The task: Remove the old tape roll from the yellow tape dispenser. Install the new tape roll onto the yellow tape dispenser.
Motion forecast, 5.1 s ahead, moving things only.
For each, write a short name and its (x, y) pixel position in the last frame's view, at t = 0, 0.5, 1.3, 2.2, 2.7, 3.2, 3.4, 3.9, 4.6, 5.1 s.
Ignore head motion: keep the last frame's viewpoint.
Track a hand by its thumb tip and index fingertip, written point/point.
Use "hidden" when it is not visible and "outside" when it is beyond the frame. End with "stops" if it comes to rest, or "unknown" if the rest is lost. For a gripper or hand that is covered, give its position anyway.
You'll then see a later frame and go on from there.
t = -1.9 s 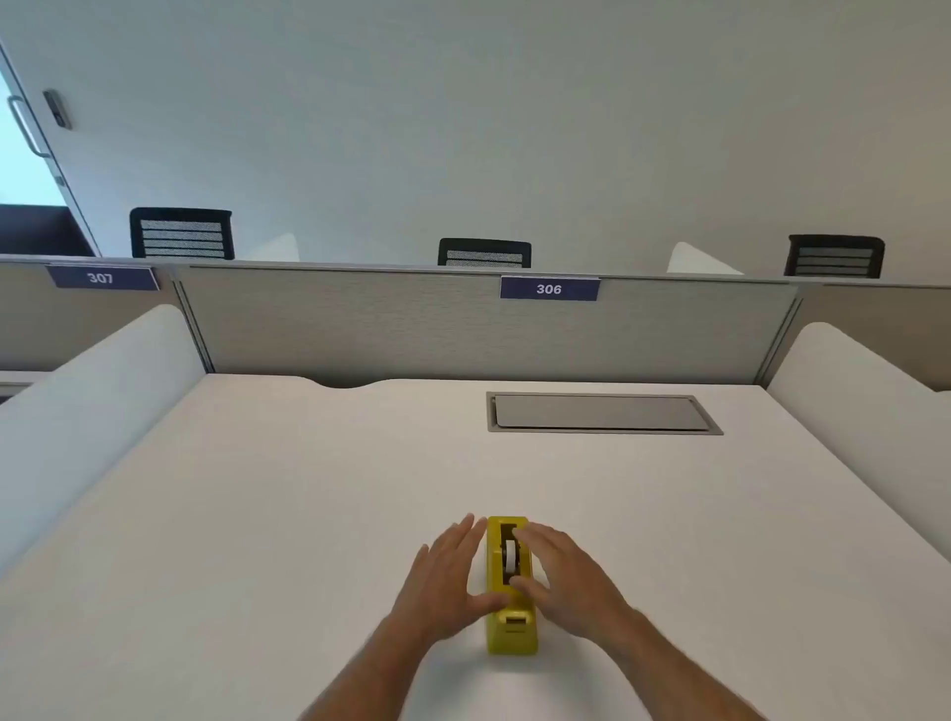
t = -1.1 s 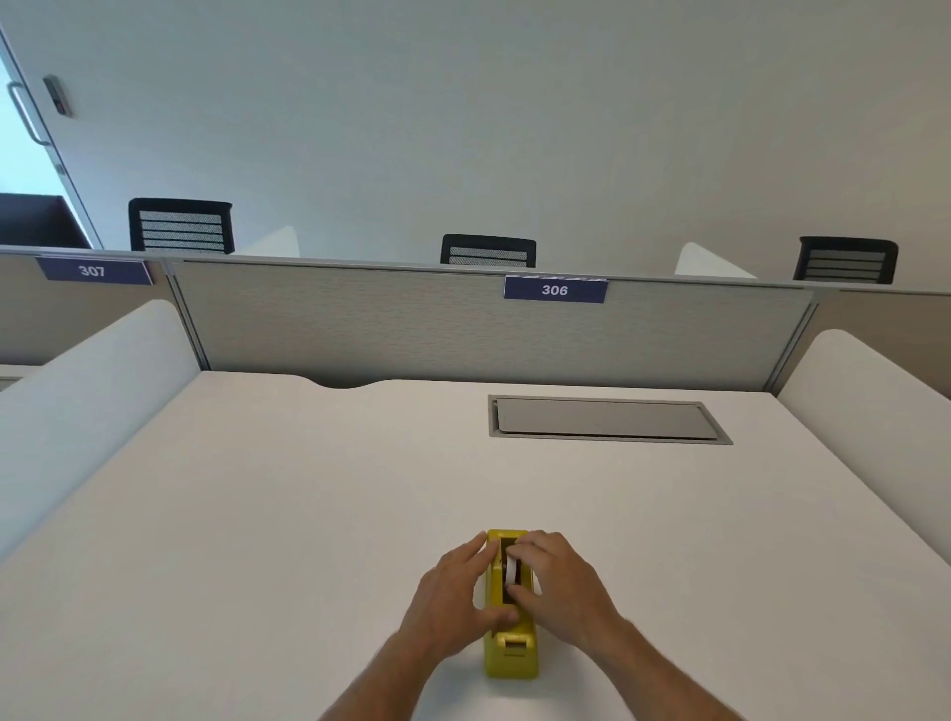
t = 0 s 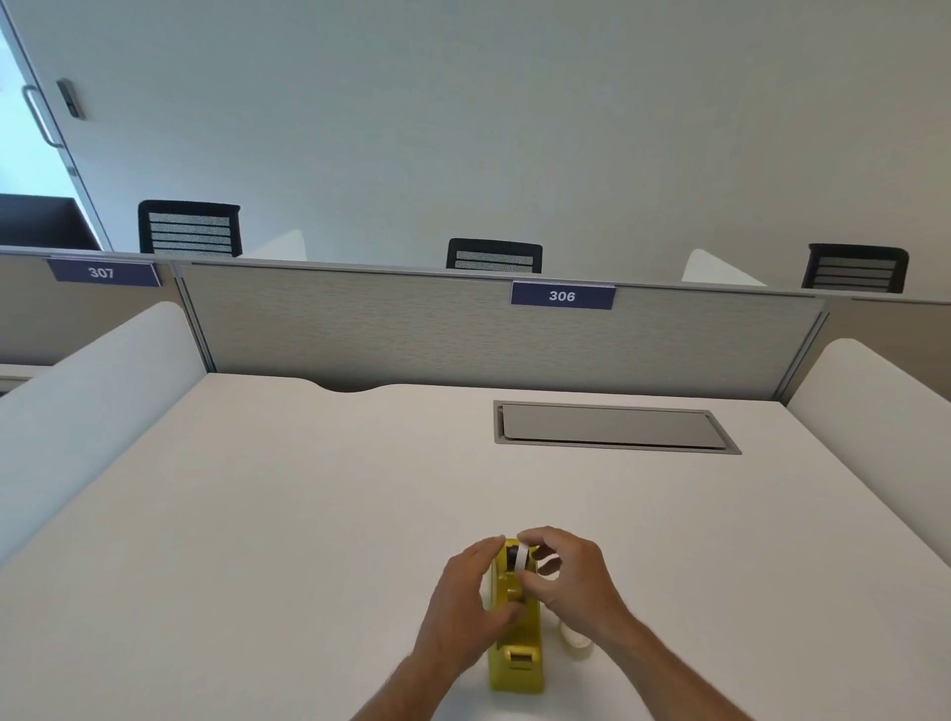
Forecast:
thin white tape roll: (522, 559) (524, 574) (545, 596) (578, 578) (578, 589) (576, 587) (576, 587) hidden hidden hidden
cream full tape roll: (575, 639) (575, 639) (575, 639) (575, 639) (575, 639) (575, 631) (571, 621) (537, 577) (523, 581) (516, 573)
small black tape spindle: (516, 559) (527, 576) (529, 589) (518, 574) (518, 578) (519, 579) (520, 582) (525, 578) (515, 584) (510, 575)
left hand: (527, 603)/(505, 533) (525, 605)/(532, 559) (526, 622)/(535, 565) (517, 591)/(522, 555) (521, 592)/(521, 559) (523, 594)/(521, 560) (521, 594)/(521, 559) (521, 589)/(528, 555) (505, 595)/(532, 563) (496, 584)/(494, 529)
right hand: (520, 576)/(515, 543) (513, 590)/(520, 566) (540, 591)/(531, 586) (587, 583)/(578, 579) (590, 591)/(596, 595) (555, 647)/(572, 610) (552, 630)/(565, 586) (533, 608)/(532, 556) (519, 615)/(519, 561) (511, 595)/(510, 542)

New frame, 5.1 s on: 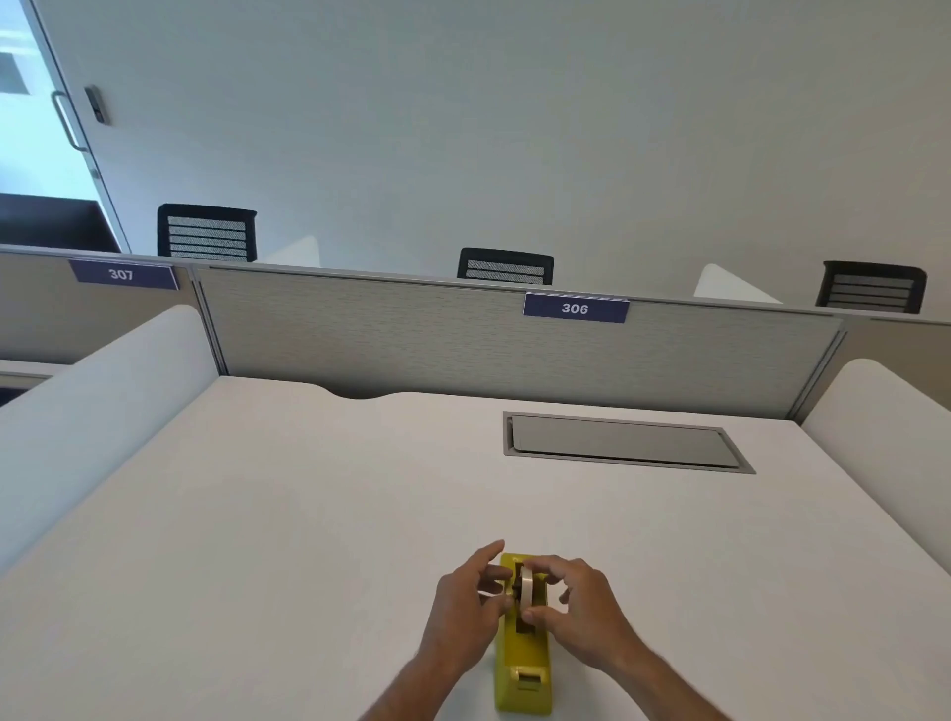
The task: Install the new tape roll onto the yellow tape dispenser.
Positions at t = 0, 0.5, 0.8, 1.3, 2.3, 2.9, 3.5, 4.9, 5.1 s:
left hand: (504, 600)/(503, 544) (510, 594)/(507, 549) (510, 601)/(510, 554) (513, 603)/(518, 562) (530, 618)/(525, 577) (535, 610)/(529, 575) stops
right hand: (520, 613)/(520, 558) (518, 610)/(519, 556) (519, 614)/(517, 560) (520, 621)/(516, 568) (521, 601)/(512, 580) (524, 594)/(517, 592) (521, 592)/(514, 590) (521, 604)/(518, 587) (521, 598)/(517, 594)

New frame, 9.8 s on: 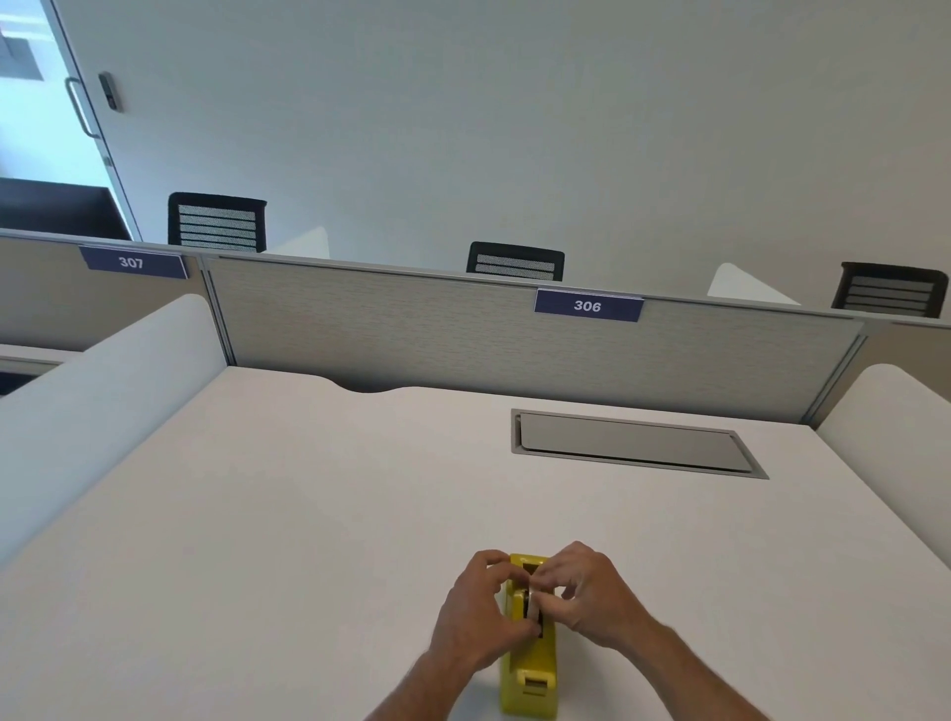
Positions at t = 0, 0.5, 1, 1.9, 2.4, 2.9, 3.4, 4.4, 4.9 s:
right hand: (532, 592)/(521, 587) (533, 611)/(523, 580) (532, 598)/(522, 588) (534, 609)/(523, 589) (532, 597)/(523, 588) (531, 600)/(528, 588) (531, 595)/(521, 588) (532, 604)/(530, 593) (537, 587)/(532, 593)

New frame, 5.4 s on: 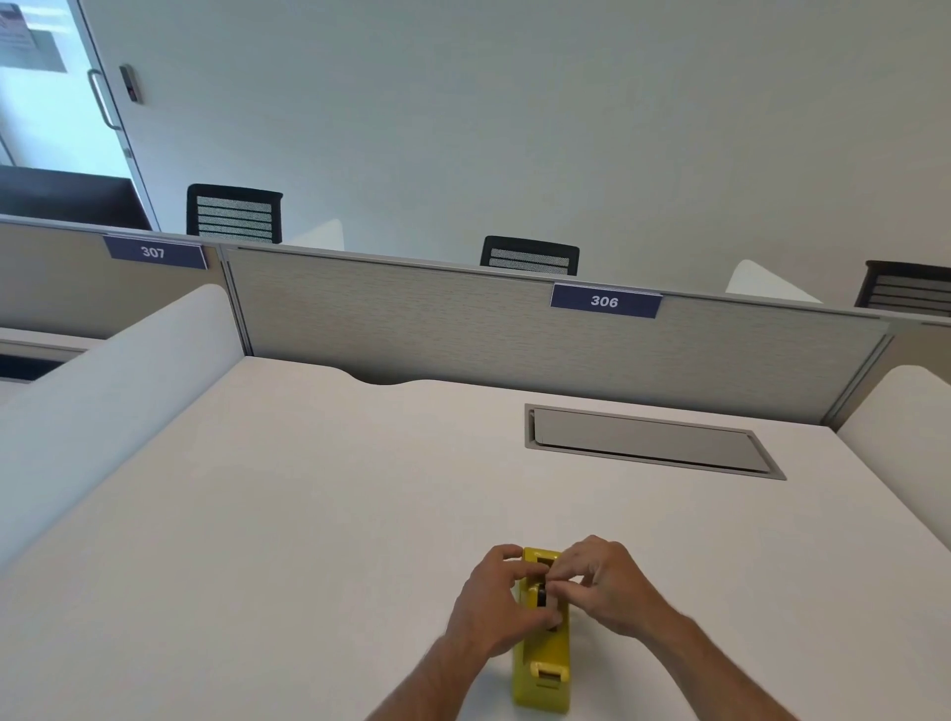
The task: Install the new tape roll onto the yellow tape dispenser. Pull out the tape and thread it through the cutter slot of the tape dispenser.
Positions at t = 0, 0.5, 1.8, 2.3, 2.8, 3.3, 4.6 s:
left hand: (566, 616)/(549, 565) (565, 619)/(553, 569) (559, 653)/(538, 547) (554, 647)/(536, 546) (551, 648)/(535, 548) stops
right hand: (549, 588)/(541, 589) (549, 576)/(550, 578) (555, 592)/(559, 603) (551, 618)/(552, 628) (548, 655)/(553, 661) (549, 682)/(552, 678) (560, 700)/(557, 660)

